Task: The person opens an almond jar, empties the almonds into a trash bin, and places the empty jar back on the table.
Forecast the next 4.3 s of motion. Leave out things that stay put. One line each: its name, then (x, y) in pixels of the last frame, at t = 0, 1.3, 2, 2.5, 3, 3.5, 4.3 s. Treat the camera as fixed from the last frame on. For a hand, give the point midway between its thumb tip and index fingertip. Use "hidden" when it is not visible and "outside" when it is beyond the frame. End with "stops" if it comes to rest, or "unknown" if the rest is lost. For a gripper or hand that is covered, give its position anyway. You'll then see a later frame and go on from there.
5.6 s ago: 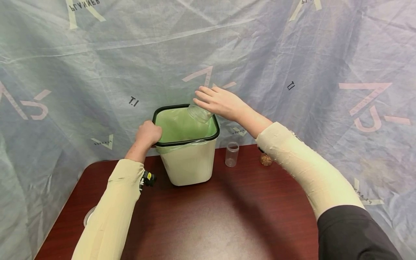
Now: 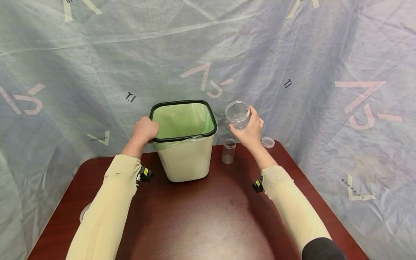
wide clear plastic jar: (239, 116) (248, 129) (247, 135) (247, 137) (248, 140) (248, 144) (246, 149)
right hand: (240, 116) (248, 130) (248, 136) (248, 138) (248, 142) (249, 146) (248, 151)

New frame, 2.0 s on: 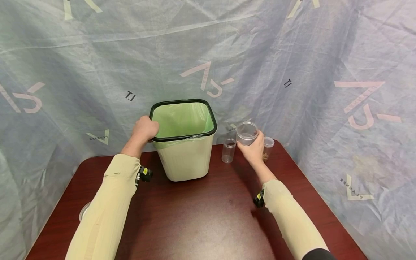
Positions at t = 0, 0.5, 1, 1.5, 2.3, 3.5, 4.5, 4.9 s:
wide clear plastic jar: (247, 134) (247, 136) (247, 140) (248, 144) (246, 148) (245, 152) stops
right hand: (248, 136) (248, 138) (248, 142) (248, 146) (247, 150) (246, 155) stops

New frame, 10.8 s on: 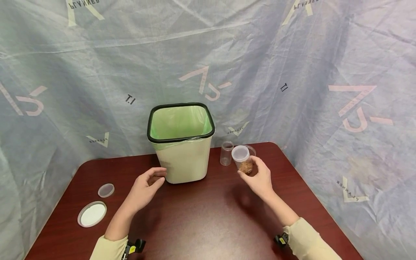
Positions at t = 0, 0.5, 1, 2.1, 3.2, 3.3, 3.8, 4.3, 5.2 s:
slim lidded jar of almonds: (244, 160) (231, 168) (221, 176) (203, 188) (197, 192) stops
left hand: (165, 174) (169, 177) (175, 179) (191, 190) (190, 194) (190, 195) (188, 194) (185, 191) (183, 192)
right hand: (244, 166) (233, 173) (224, 180) (207, 189) (204, 193) (204, 194) (205, 194) (204, 191) (207, 190)

